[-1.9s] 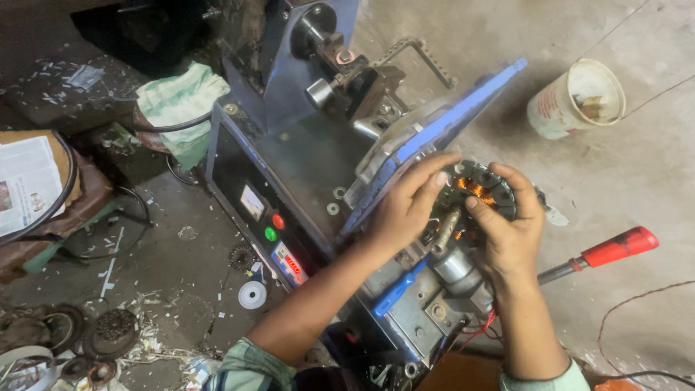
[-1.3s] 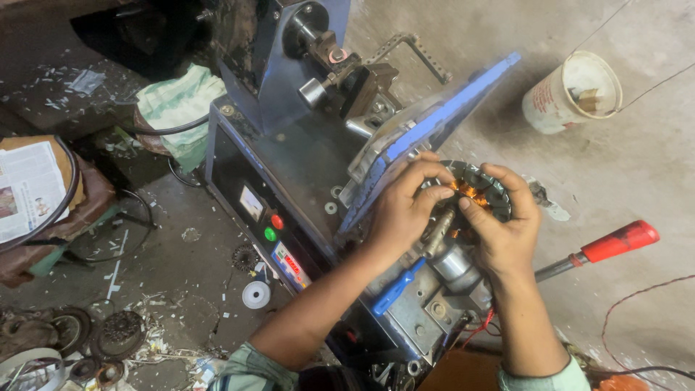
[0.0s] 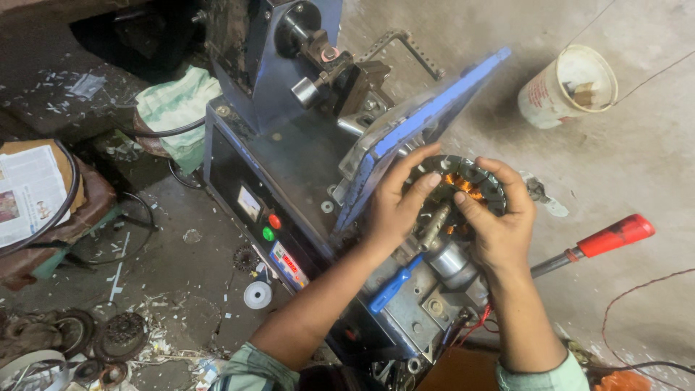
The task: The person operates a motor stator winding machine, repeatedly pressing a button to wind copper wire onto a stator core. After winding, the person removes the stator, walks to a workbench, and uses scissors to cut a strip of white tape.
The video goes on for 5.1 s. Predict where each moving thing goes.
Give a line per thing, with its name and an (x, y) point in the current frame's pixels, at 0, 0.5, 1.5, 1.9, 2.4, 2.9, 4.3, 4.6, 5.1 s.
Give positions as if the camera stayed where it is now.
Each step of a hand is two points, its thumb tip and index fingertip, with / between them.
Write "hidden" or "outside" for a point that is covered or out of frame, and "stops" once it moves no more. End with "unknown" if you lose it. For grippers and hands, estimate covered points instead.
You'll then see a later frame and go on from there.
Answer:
round stator with copper coils and shaft: (456, 198) (462, 196) (451, 176) (455, 174) (450, 172) (449, 167) (435, 152) stops
left hand: (436, 176)/(437, 146) (452, 194)/(454, 155) (431, 165)/(446, 155) (432, 164)/(446, 158) (426, 160)/(442, 151) (420, 156)/(437, 146) (278, 209)/(271, 194) (273, 209)/(259, 195) (281, 213)/(268, 196)
right hand: (457, 198)/(480, 164) (477, 199)/(507, 164) (457, 166)/(486, 130) (460, 166)/(491, 131) (454, 163)/(483, 126) (448, 153)/(473, 116) (434, 140)/(447, 108) stops

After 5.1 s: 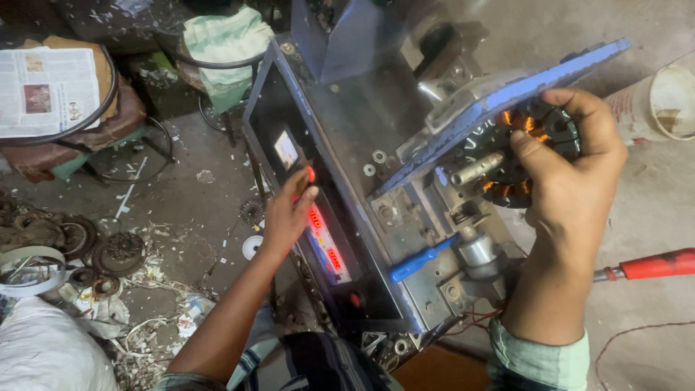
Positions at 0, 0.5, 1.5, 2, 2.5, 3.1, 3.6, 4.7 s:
round stator with copper coils and shaft: (519, 151) (515, 150) (533, 163) (535, 161) (537, 163) (529, 161) stops
left hand: (316, 188)/(303, 169) (439, 204)/(437, 165) (479, 156)/(494, 151) (479, 158)/(494, 154) (476, 159)/(489, 157) (473, 154)/(491, 151) (472, 156)/(488, 151) (467, 156)/(483, 150)
right hand: (517, 138)/(546, 102) (515, 138)/(541, 106) (535, 142)/(570, 111) (534, 140)/(566, 113) (533, 141)/(568, 114) (529, 137)/(563, 105) (531, 139)/(563, 108) (529, 140)/(562, 111)

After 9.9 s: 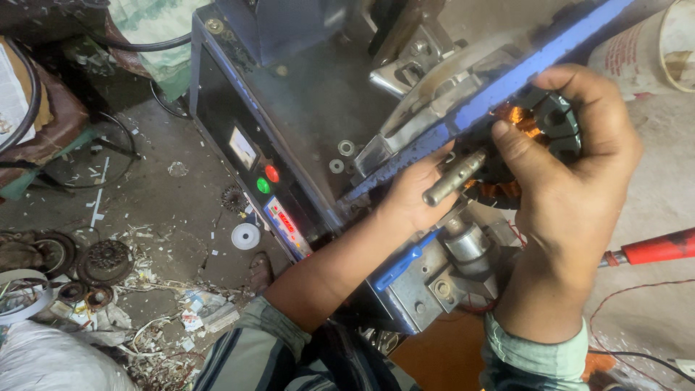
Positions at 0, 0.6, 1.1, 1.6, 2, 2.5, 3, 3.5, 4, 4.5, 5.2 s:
round stator with copper coils and shaft: (510, 146) (508, 146) (508, 144) (508, 143) (499, 137) (512, 131) (507, 127) (499, 124) (502, 114) (506, 147) (499, 159)
L-shaped perforated metal winding arm: hidden hidden hidden hidden hidden hidden outside (293, 53) (286, 13) stops
left hand: (448, 143)/(465, 130) (443, 139)/(459, 126) (440, 132)/(460, 123) (451, 138)/(469, 121) (445, 192)/(463, 206) (304, 13)/outside outside (280, 80)/(323, 41) (473, 149)/(443, 94) (467, 158)/(469, 130) (470, 159)/(466, 150)
right hand: (500, 124)/(540, 85) (497, 127)/(535, 86) (496, 124)/(534, 82) (497, 125)/(533, 85) (491, 115)/(526, 74) (506, 112)/(533, 64) (507, 110)/(529, 60) (499, 103)/(525, 50) (500, 99)/(532, 35) (506, 160)/(553, 120) (496, 171)/(520, 131)

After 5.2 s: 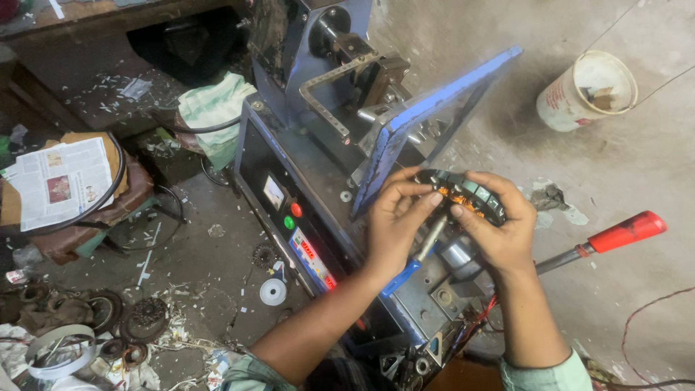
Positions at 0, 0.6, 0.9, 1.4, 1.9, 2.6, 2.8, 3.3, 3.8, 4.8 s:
round stator with copper coils and shaft: (456, 200) (455, 199) (460, 198) (465, 168) (464, 163) (455, 165) (454, 162) (453, 158) (453, 157) (461, 157)
L-shaped perforated metal winding arm: (303, 89) (303, 89) (303, 89) (303, 89) (303, 89) (325, 90) (354, 73) (425, 31) hidden hidden
left hand: (433, 198)/(431, 192) (433, 198)/(431, 196) (436, 196)/(435, 184) (408, 159)/(425, 144) (412, 157)/(419, 143) (334, 125)/(335, 102) (319, 182)/(313, 178) (272, 216)/(275, 213) (267, 218)/(269, 213) (412, 166)/(423, 148)
right hand: (456, 210)/(471, 180) (451, 215)/(471, 179) (464, 198)/(478, 170) (467, 158)/(491, 120) (463, 154)/(488, 117) (453, 154)/(470, 119) (450, 150)/(465, 117) (450, 145)/(464, 112) (449, 145)/(464, 112) (455, 144)/(472, 111)

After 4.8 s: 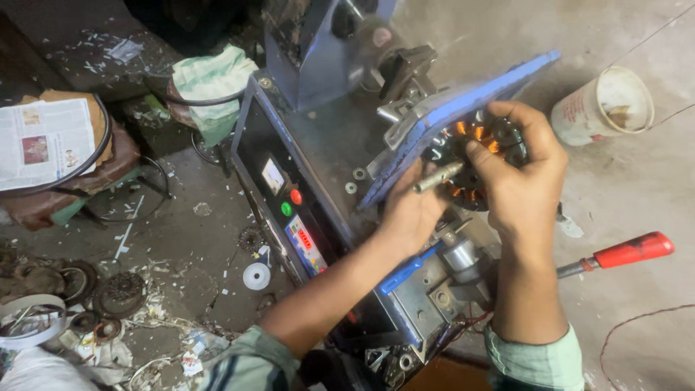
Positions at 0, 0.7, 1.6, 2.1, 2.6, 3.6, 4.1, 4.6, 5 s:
round stator with copper coils and shaft: (476, 159) (482, 169) stops
left hand: (422, 166)/(434, 147) (436, 160)/(465, 149) (435, 159)/(457, 146) (433, 159)/(453, 148) (440, 163)/(456, 153) (440, 162)/(453, 152) (436, 165)/(459, 153) (434, 165)/(460, 154) (439, 163)/(453, 153)
right hand: (471, 146)/(493, 111) (477, 156)/(500, 125) (477, 150)/(503, 119) (476, 151)/(503, 118) (476, 155)/(503, 124) stops

